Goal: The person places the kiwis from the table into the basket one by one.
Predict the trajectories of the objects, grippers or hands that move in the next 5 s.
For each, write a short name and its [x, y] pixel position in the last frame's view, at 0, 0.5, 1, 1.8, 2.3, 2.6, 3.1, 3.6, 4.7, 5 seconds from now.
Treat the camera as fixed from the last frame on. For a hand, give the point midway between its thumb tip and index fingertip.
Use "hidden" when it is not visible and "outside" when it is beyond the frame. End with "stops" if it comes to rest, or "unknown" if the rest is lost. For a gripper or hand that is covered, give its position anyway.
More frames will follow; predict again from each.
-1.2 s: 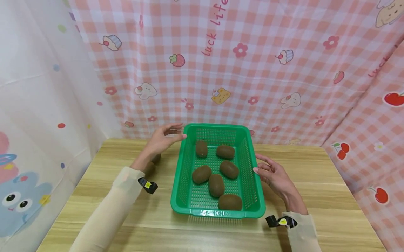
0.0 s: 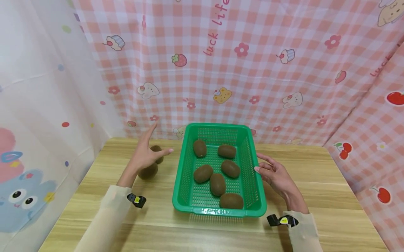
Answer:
brown kiwi: [148, 171] [148, 171] [148, 171] [147, 169] [148, 169] [148, 167] [148, 162] [151, 155] [161, 138] [167, 136]

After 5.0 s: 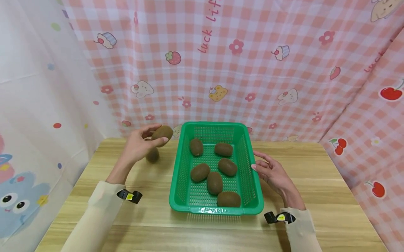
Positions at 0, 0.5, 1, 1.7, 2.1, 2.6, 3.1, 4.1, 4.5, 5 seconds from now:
brown kiwi: [162, 135] [171, 134] [180, 135] [187, 138] [187, 138] [195, 158] stops
left hand: [166, 132] [175, 131] [184, 132] [190, 135] [190, 136] [186, 132] [176, 126] [158, 134] [156, 141] [157, 148]

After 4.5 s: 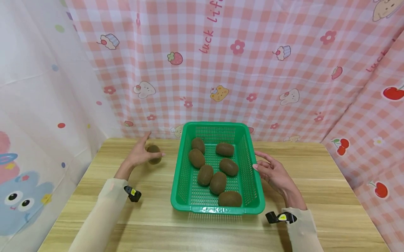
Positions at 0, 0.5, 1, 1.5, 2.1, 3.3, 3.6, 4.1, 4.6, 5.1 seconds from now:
brown kiwi: [154, 154] [154, 154] [155, 152] [155, 149] [156, 145] [168, 134] [172, 130] [180, 128] [190, 128] [200, 130]
left hand: [158, 140] [159, 148] [160, 148] [160, 145] [162, 140] [173, 130] [177, 127] [185, 125] [195, 126] [204, 127]

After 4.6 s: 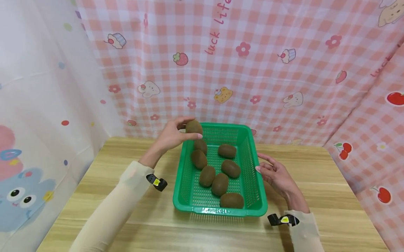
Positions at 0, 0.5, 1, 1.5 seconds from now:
brown kiwi: [194, 129] [203, 131] [210, 134] [217, 160]
left hand: [198, 126] [208, 127] [213, 132] unknown

